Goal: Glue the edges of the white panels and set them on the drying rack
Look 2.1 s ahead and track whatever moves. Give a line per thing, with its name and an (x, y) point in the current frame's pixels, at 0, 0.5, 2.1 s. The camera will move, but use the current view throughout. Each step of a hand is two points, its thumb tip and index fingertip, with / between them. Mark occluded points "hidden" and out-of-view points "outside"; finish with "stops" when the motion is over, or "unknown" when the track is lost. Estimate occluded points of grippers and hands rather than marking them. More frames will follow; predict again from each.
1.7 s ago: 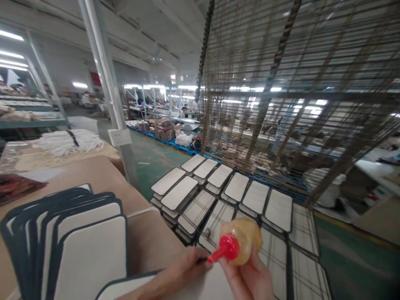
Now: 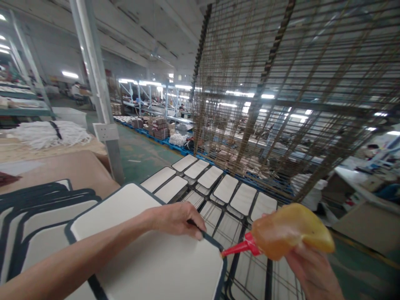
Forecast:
glue squeeze bottle with red nozzle: (286, 232) (280, 241) (275, 238)
white panel with dark trim: (150, 254) (145, 264) (165, 249)
left hand: (204, 239)/(205, 245) (194, 227)/(189, 233) (180, 198)/(175, 205)
right hand: (295, 237)/(288, 218) (286, 248)/(286, 223) (269, 246)/(283, 237)

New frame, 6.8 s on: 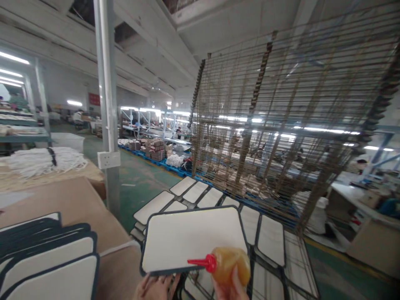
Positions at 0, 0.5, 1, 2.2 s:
glue squeeze bottle with red nozzle: hidden hidden (298, 277) (310, 272)
white panel with dark trim: (194, 239) (204, 250) (175, 264) (168, 269)
left hand: (151, 270)/(161, 260) (192, 238)/(192, 213) (178, 238)/(188, 221) (173, 239)/(185, 224)

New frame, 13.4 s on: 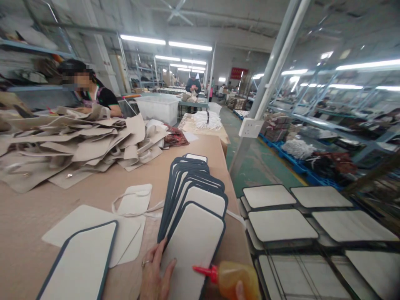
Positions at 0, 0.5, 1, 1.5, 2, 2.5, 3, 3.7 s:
white panel with dark trim: (189, 254) (187, 256) outside hidden hidden hidden hidden hidden
left hand: (168, 257)/(164, 241) (165, 252)/(161, 241) (209, 274)/(211, 258) unknown

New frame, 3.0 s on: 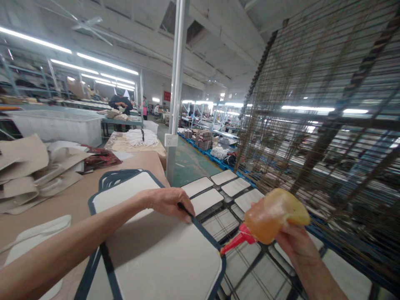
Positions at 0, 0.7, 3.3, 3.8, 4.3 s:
glue squeeze bottle with red nozzle: (273, 217) (275, 221) hidden (248, 224) (243, 226)
white panel with dark trim: (156, 247) (150, 241) (170, 237) (167, 243) (157, 249)
left hand: (195, 224)/(194, 227) (185, 209)/(176, 213) (174, 203)/(170, 212) (173, 204)/(169, 212) (170, 203)/(165, 209)
right hand: (281, 218)/(269, 197) (278, 222)/(281, 202) unknown

